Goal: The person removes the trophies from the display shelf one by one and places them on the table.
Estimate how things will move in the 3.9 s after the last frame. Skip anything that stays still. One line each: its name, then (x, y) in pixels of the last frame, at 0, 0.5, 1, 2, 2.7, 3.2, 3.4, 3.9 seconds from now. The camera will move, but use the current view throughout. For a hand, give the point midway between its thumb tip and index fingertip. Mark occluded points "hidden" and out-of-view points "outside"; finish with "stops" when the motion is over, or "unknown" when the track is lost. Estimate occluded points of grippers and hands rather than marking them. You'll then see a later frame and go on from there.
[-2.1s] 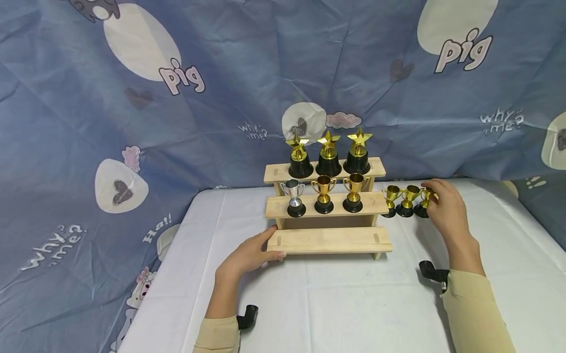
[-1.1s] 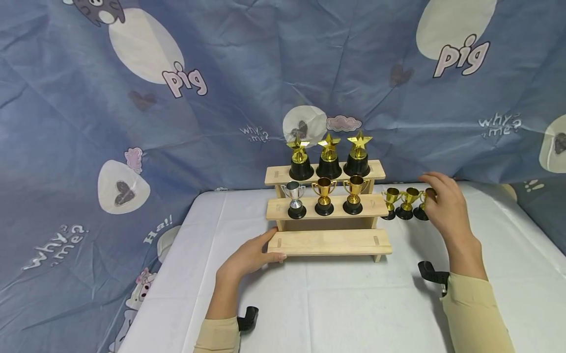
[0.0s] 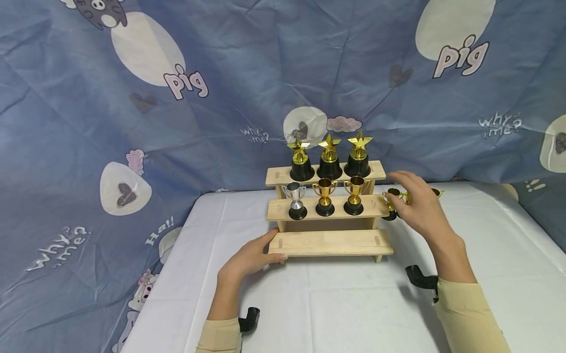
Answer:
right hand: (381, 186) (367, 186) (359, 188) (345, 192) (350, 193) (357, 192) (359, 191) (363, 187)

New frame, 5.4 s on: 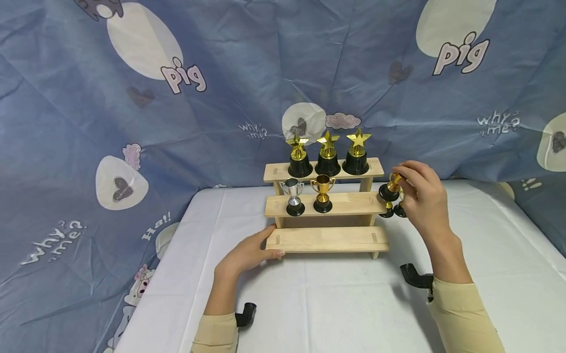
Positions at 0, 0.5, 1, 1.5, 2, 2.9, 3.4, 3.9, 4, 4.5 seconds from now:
small bronze cup trophy: (393, 186) (395, 191) (398, 193) (398, 200) (396, 207) (390, 214) stops
right hand: (391, 174) (392, 177) (394, 180) (390, 189) (388, 197) (383, 202) stops

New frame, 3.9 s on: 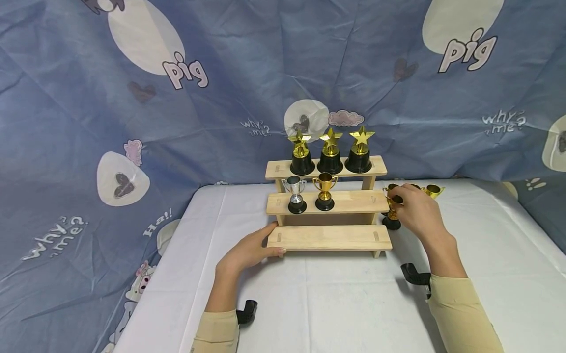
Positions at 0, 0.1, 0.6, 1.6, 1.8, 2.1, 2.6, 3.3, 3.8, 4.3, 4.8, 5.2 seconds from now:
right hand: (386, 201) (386, 201) (385, 201) (386, 194) (379, 193) (369, 193) (362, 192) (346, 192) (341, 192) (335, 192) (334, 190) (328, 189)

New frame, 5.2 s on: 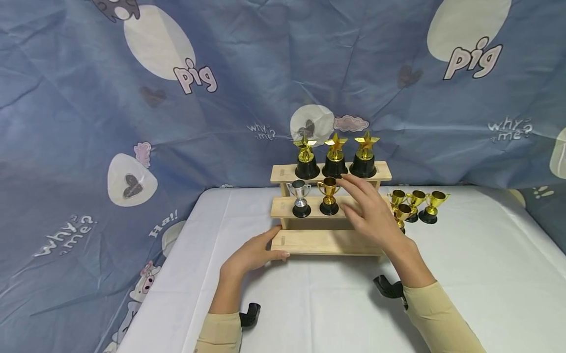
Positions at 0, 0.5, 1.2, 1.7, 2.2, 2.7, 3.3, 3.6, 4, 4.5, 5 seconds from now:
small bronze cup trophy: (329, 196) (329, 196) (327, 197) (332, 198) (335, 199) (347, 198) (369, 196) (377, 194) (392, 194) (402, 196) (414, 197)
right hand: (333, 193) (322, 194) (320, 195) (326, 194) (334, 192) (344, 189) (366, 185) (377, 182) (392, 181) (400, 182) (412, 181)

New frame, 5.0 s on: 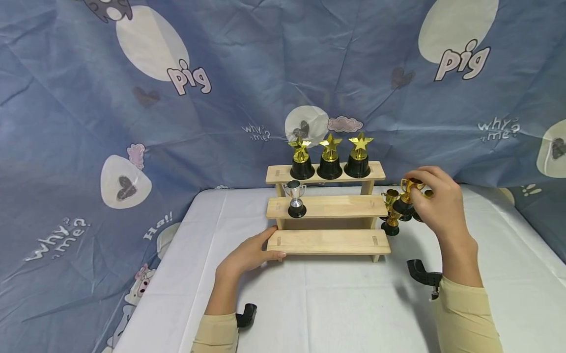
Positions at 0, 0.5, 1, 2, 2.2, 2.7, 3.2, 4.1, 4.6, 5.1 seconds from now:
small bronze cup trophy: (407, 196) (417, 197) (425, 198) (415, 211) (413, 212) (410, 214) (410, 216) (409, 218) stops
right hand: (405, 181) (415, 182) (420, 185) (409, 198) (409, 200) (406, 204) (405, 206) (405, 206) (401, 199) (386, 197)

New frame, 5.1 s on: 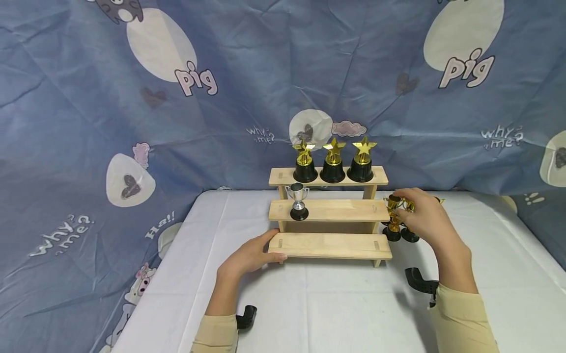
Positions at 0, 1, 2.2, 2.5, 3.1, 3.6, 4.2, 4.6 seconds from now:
right hand: (389, 201) (356, 204) (332, 206) (323, 205) (310, 197) (300, 192) (287, 191) (284, 194)

